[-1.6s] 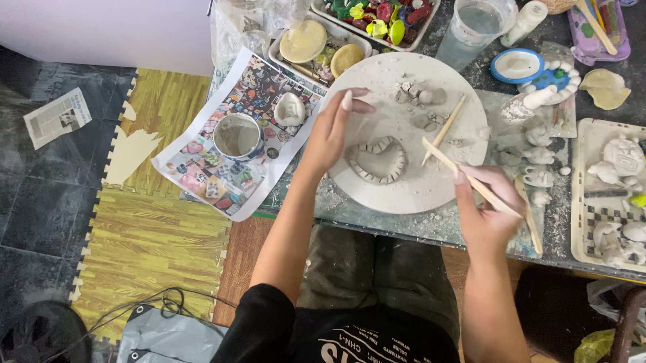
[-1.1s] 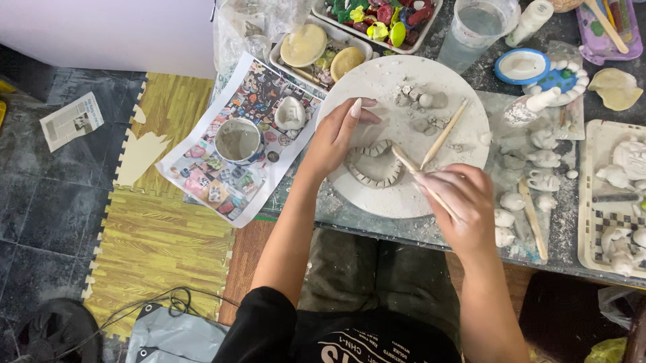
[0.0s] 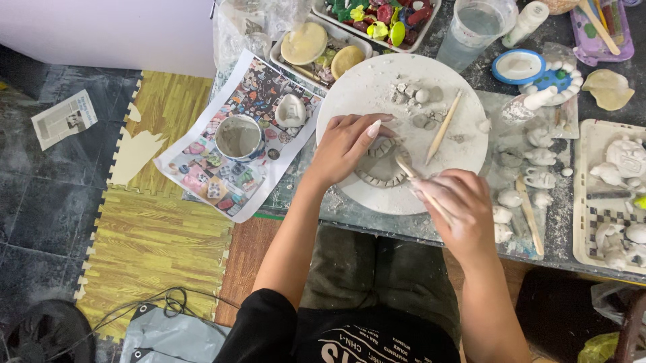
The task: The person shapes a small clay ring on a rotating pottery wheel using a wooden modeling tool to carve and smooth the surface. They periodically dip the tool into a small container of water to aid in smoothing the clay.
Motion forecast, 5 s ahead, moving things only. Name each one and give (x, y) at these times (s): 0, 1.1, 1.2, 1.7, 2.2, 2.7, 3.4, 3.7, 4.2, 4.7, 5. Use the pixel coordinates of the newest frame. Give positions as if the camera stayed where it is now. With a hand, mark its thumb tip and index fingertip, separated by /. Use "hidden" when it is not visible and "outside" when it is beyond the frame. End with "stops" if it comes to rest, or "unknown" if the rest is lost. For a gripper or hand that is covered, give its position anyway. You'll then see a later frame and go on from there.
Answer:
flat wooden modeling tool: (426, 192) (461, 193) (474, 190) (477, 184) (460, 183) (467, 176) (455, 181) (441, 185) (459, 193) (459, 192) (496, 184)
left hand: (376, 129)/(389, 115) (384, 152)/(400, 135) (386, 154)/(402, 136) (384, 151)/(401, 134) (384, 150)/(401, 133) (380, 146)/(397, 131) (380, 146)/(396, 130) (382, 148)/(400, 130) (405, 141)/(417, 127) (406, 138)/(423, 133) (403, 135)/(419, 131)
right hand: (418, 197)/(418, 185) (457, 198)/(459, 191) (469, 184)/(471, 183) (472, 183)/(473, 179) (449, 182)/(451, 180) (460, 174)/(465, 168) (448, 179)/(452, 177) (436, 186)/(440, 175) (449, 186)/(457, 186) (440, 183)/(453, 183) (489, 167)/(492, 182)

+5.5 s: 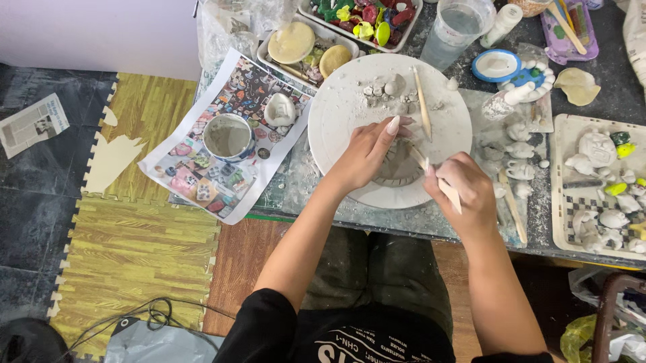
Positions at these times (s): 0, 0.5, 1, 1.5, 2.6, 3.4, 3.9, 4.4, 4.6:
flat wooden modeling tool: (436, 178) (443, 189) (437, 189) (441, 188) (524, 179) (427, 192) (418, 183) (415, 184) (433, 178)
heart-shaped clay ring: (397, 161) (397, 161) (397, 161) (397, 161) (383, 158) stops
left hand: (392, 125)/(407, 122) (394, 128)/(410, 123) (395, 128)/(410, 125) (395, 128)/(408, 126) (362, 122)/(374, 106) (345, 159)/(354, 139) (347, 161)/(357, 139) stops
right hand: (426, 169)/(440, 178) (431, 171)/(442, 186) (427, 174)/(443, 194) (430, 176)/(446, 189) (521, 172)/(519, 186) (413, 188)/(419, 186) (411, 183)/(412, 177) (410, 185)/(412, 183) (422, 179)/(426, 177)

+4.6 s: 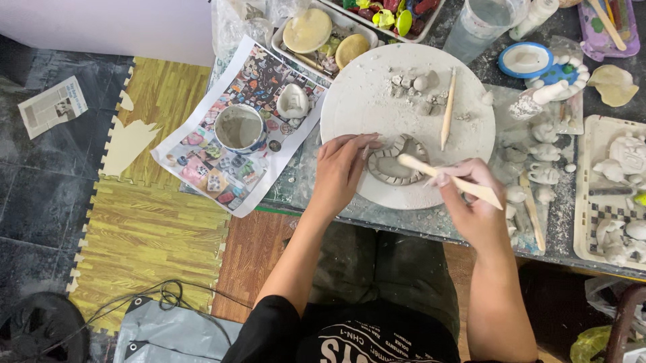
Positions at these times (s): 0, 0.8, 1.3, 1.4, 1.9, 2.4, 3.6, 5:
flat wooden modeling tool: (450, 179) (440, 181) (432, 179) (438, 195) (450, 177) (454, 172) (426, 188) (505, 171)
heart-shaped clay ring: (398, 160) (398, 160) (398, 160) (398, 160) (398, 160) (398, 160) (398, 160) (376, 149)
left hand: (363, 156)/(374, 137) (363, 157)/(373, 137) (362, 155)/(372, 136) (362, 156)/(372, 137) (363, 158)/(373, 137) (363, 159)/(375, 138) (362, 158)/(373, 138) (324, 129)/(333, 108)
right hand: (438, 179)/(442, 178) (431, 177)/(437, 179) (424, 176)/(434, 180) (428, 185)/(436, 192) (436, 176)/(438, 175) (440, 171)/(444, 169) (414, 179)/(427, 179) (496, 163)/(503, 168)

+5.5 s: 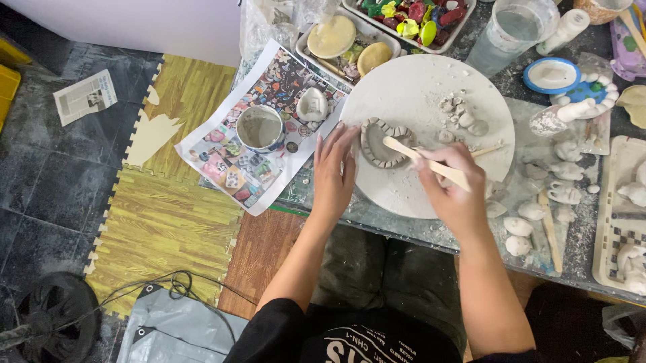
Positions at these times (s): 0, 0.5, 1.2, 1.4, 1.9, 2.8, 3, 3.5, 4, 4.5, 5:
flat wooden modeling tool: (427, 162) (417, 174) (403, 172) (419, 175) (446, 169) (443, 169) (442, 178) (517, 189) (539, 195) (521, 204) (495, 170)
heart-shaped clay ring: (387, 144) (385, 147) (385, 147) (385, 147) (385, 147) (392, 163) (395, 165) (397, 160) (398, 158) (438, 168) (440, 169)
left hand: (349, 156)/(356, 131) (349, 162)/(355, 137) (368, 182)/(356, 149) (369, 183)/(356, 149) (369, 181)/(359, 150) (369, 180)/(348, 152) (366, 162)/(358, 132) (380, 150)/(371, 124) (376, 130)/(386, 122) (394, 165)/(398, 134) (391, 165)/(399, 135)
right hand: (418, 162)/(421, 157) (404, 169)/(412, 173) (391, 168)/(392, 162) (406, 172)/(406, 165) (431, 170)/(429, 165) (431, 172)/(431, 167) (431, 176)/(433, 172) (519, 185)/(522, 190) (544, 199)/(545, 193) (518, 200)/(522, 199) (490, 170)/(487, 168)

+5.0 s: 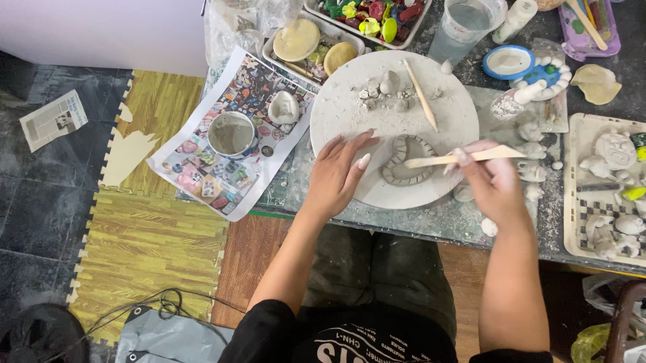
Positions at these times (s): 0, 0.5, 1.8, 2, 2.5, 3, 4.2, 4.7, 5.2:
flat wooden modeling tool: (464, 157) (448, 165) (474, 161) (445, 166) (447, 179) (453, 168) (458, 178) (449, 177) (447, 173)
heart-shaped clay ring: (408, 160) (408, 160) (408, 160) (408, 160) (408, 160) (414, 154) (421, 157) stops
left hand: (365, 160)/(371, 131) (366, 159)/(372, 132) (367, 161)/(375, 138) (369, 164)/(376, 140) (374, 167)/(377, 143) (395, 151)/(395, 124) (414, 132)/(422, 115) (419, 133)/(423, 119) (420, 132)/(424, 117)
right hand: (460, 158)/(456, 156) (448, 163)/(445, 164) (468, 151)/(473, 159) (438, 160)/(445, 165) (436, 173)/(446, 178) (446, 166)/(456, 172) (452, 170)/(463, 174) (443, 167)/(452, 173) (440, 170)/(451, 172)

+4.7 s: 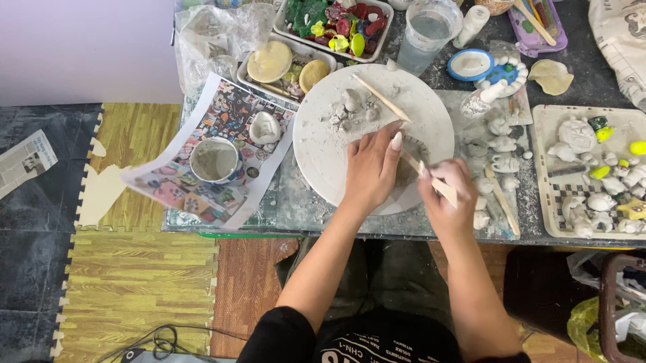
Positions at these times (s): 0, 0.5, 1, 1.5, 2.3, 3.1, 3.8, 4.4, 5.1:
flat wooden modeling tool: (430, 177) (427, 174) (432, 171) (529, 167) (537, 161) (454, 140) (484, 131) (452, 132) (443, 121)
heart-shaped clay ring: (402, 163) (402, 163) (402, 163) (400, 159) (417, 144) (417, 135) stops
left hand: (398, 139)/(399, 125) (398, 138)/(400, 123) (399, 138)/(399, 122) (411, 114)/(417, 127) (413, 90)/(427, 116) (423, 86)/(435, 102) (419, 87)/(432, 99) stops
right hand: (423, 168)/(432, 173) (421, 172)/(431, 173) (427, 165)/(439, 176) (531, 159)/(534, 165) (531, 164)/(537, 160) (449, 145)/(451, 135) (469, 127)/(475, 128) (441, 131)/(450, 126) (434, 127)/(442, 122)

